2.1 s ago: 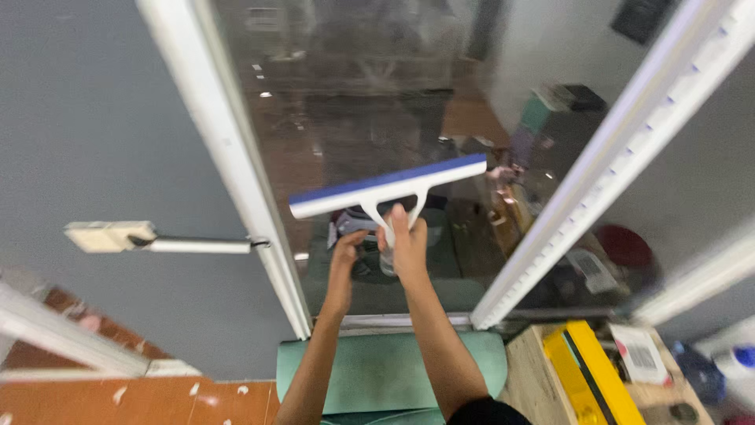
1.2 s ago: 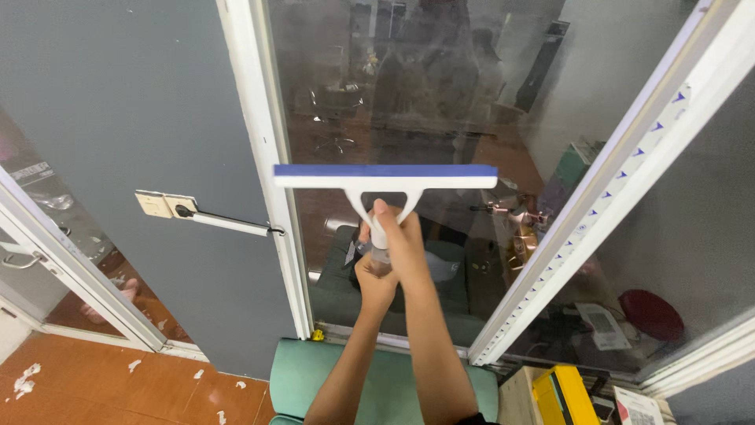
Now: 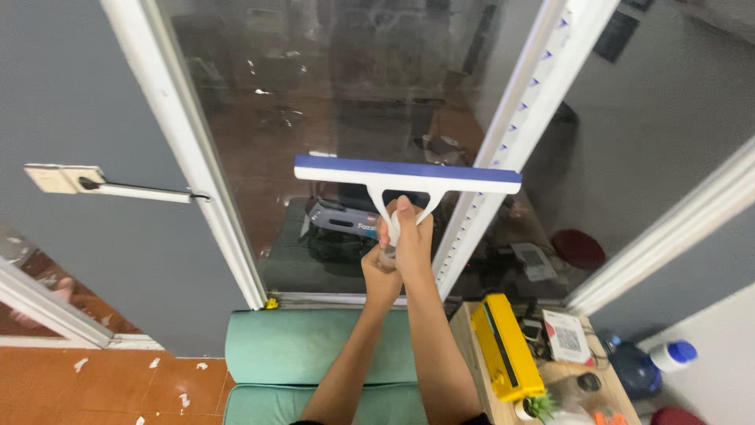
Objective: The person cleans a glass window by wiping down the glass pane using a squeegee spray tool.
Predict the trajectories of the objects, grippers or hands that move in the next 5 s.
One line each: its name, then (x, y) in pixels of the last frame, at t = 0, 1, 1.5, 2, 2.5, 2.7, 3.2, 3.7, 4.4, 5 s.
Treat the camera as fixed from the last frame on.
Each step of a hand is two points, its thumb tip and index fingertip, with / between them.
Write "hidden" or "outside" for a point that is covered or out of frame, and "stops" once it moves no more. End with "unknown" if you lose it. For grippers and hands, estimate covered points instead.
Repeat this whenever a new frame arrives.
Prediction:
white and blue squeegee with clear spray bottle: (403, 208) (377, 192) (256, 224) (401, 226) (438, 247) (373, 246) (294, 261) (428, 260) (402, 203) (398, 170)
left hand: (407, 251)/(404, 244) (380, 232)/(374, 227) (307, 256)/(306, 260) (406, 275)/(400, 272) (436, 291)/(431, 288) (386, 289)/(382, 285) (322, 301)/(318, 300) (420, 308)/(416, 303) (405, 235)/(398, 221) (402, 202)/(397, 188)
right hand: (404, 200)/(389, 231) (377, 182)/(363, 213) (246, 216)/(256, 243) (400, 218)/(390, 243) (437, 239)/(423, 261) (369, 239)/(362, 260) (289, 257)/(286, 280) (428, 254)/(412, 271) (400, 197)/(385, 215) (391, 165)/(381, 180)

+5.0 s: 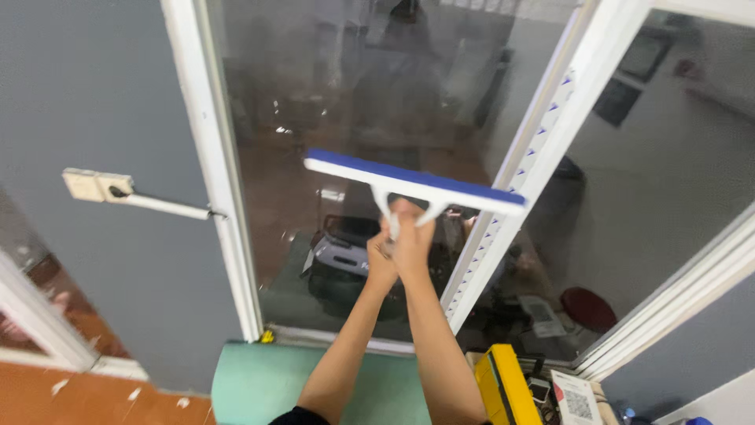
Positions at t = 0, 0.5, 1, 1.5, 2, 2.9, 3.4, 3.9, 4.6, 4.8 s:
white and blue squeegee with clear spray bottle: (407, 210) (494, 231) (352, 205) (311, 204) (325, 60) outside (323, 1) (321, 99) (334, 202) (344, 167)
left hand: (410, 241)/(405, 228) (478, 272)/(475, 265) (374, 246)/(374, 239) (317, 278)/(309, 257) (259, 83)/(240, 49) (280, 92)/(246, 44) (267, 89)/(240, 46) (261, 95)/(237, 49) (266, 94)/(239, 52) (277, 107)/(262, 63)
right hand: (401, 204)/(390, 217) (492, 223)/(472, 234) (334, 217)/(342, 205) (296, 231)/(304, 222) (306, 76)/(330, 86) outside (310, 12)/(328, 16) (309, 110)/(329, 111) (325, 209)/(347, 208) (329, 174)/(354, 173)

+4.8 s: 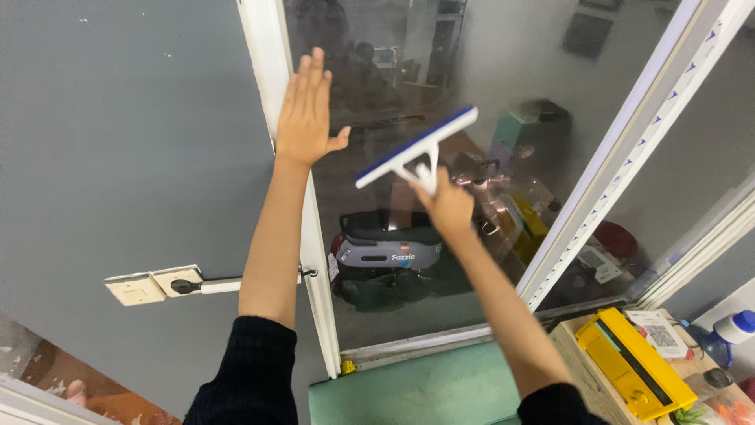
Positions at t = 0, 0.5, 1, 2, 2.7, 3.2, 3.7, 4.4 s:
white and blue squeegee with clear spray bottle: (425, 175) outside outside (492, 176) (553, 12) (620, 31) (546, 155) (559, 111)
left hand: (353, 123)/(323, 72) (349, 121)/(323, 74) (345, 123)/(319, 80) (407, 180)/(409, 157) (431, 170)/(432, 145) (457, 167)/(459, 144) (470, 177)/(471, 155) (466, 196)/(463, 173)
right hand: (410, 186)/(436, 179) outside outside (475, 187)/(507, 177) (524, 32)/(558, 28) (601, 21)/(603, 47) (532, 145)/(533, 161) (540, 122)/(566, 121)

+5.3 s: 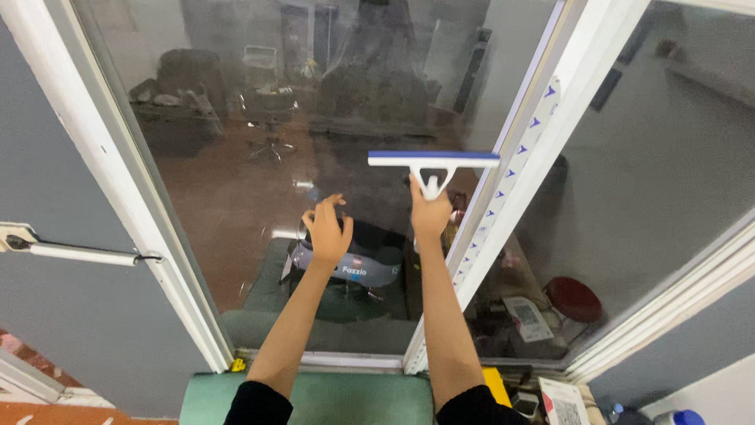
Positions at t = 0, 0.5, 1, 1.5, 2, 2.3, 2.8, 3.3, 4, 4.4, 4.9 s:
white and blue squeegee with clear spray bottle: (432, 187) (416, 224) (492, 142) (501, 61) (449, 48) (409, 37) outside outside (246, 136) (264, 162) (185, 56)
left hand: (344, 215)/(341, 201) (330, 222)/(326, 207) (312, 194)/(312, 175) (235, 158)/(231, 138) (176, 119)/(168, 95) (185, 124)/(174, 99) (176, 116)/(162, 90) (172, 114)/(164, 91) (184, 122)/(166, 95) (180, 123)/(156, 91) (183, 121)/(144, 67)
right hand: (412, 176)/(428, 188) (400, 216)/(403, 229) (505, 124)/(484, 137) (499, 39)/(479, 72) (440, 22)/(428, 48) (394, 10)/(389, 46) outside/(282, 2) outside (222, 141)/(260, 147) (247, 175)/(284, 172) (183, 87)/(206, 51)

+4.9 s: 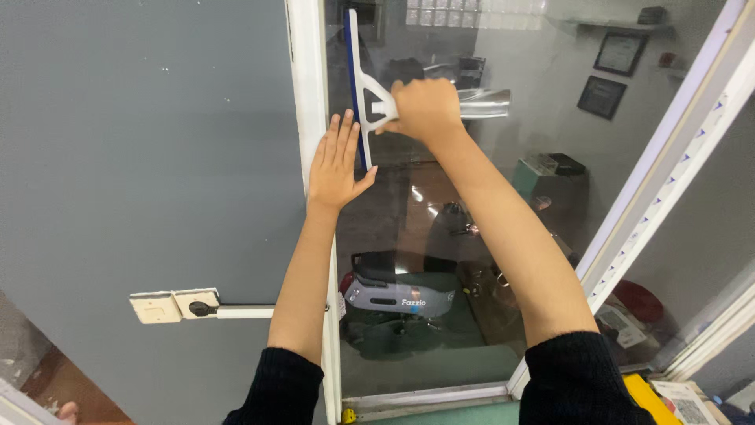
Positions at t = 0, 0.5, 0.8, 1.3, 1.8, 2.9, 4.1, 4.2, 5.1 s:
white and blue squeegee with clear spray bottle: (387, 107) (397, 96) (428, 93) (508, 97) (579, 118) (562, 230) (575, 145) (562, 149) (479, 266)
left hand: (376, 166)/(354, 122) (367, 163)/(347, 122) (366, 165)/(345, 129) (372, 171)/(350, 140) (428, 203)/(413, 182) (489, 243)/(478, 223) (433, 218)/(421, 199) (424, 217)/(411, 197) (393, 266)/(379, 247)
right hand: (381, 136)/(407, 101) (386, 127)/(422, 91) (416, 124)/(453, 89) (491, 123)/(530, 96) (556, 125)/(583, 130) (550, 229)/(550, 241) (570, 128)/(550, 148) (553, 133)/(537, 154) (465, 257)/(463, 275)

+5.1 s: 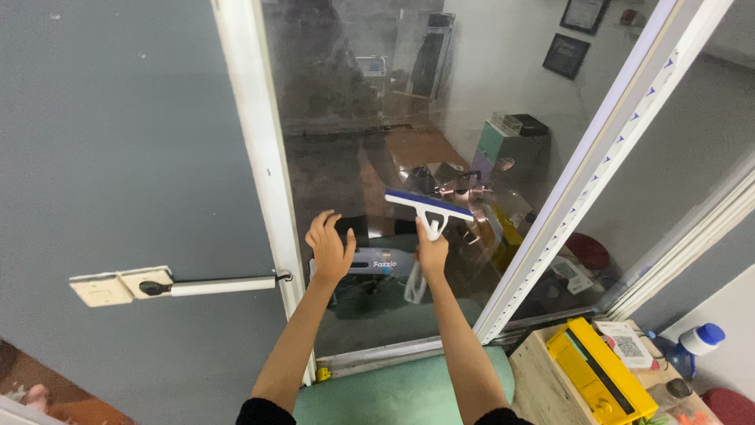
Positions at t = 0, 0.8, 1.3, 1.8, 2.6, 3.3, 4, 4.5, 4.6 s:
white and blue squeegee with clear spray bottle: (432, 228) (346, 160) (355, 227) (314, 213) (468, 191) (545, 111) (513, 164) (490, 231) (488, 229)
left hand: (350, 232)/(337, 214) (297, 236)/(277, 211) (292, 243)/(275, 211) (301, 249)/(283, 213) (387, 236)/(371, 214) (438, 229)/(423, 209) (441, 235)/(426, 215) (437, 258)/(423, 240) (437, 261)/(423, 242)
right hand: (419, 220)/(418, 237) (323, 156)/(342, 165) (341, 231)/(364, 231) (306, 225)/(330, 210) (457, 205)/(483, 188) (536, 122)/(553, 114) (501, 166)/(519, 162) (479, 233)/(497, 236) (476, 232)/(494, 237)

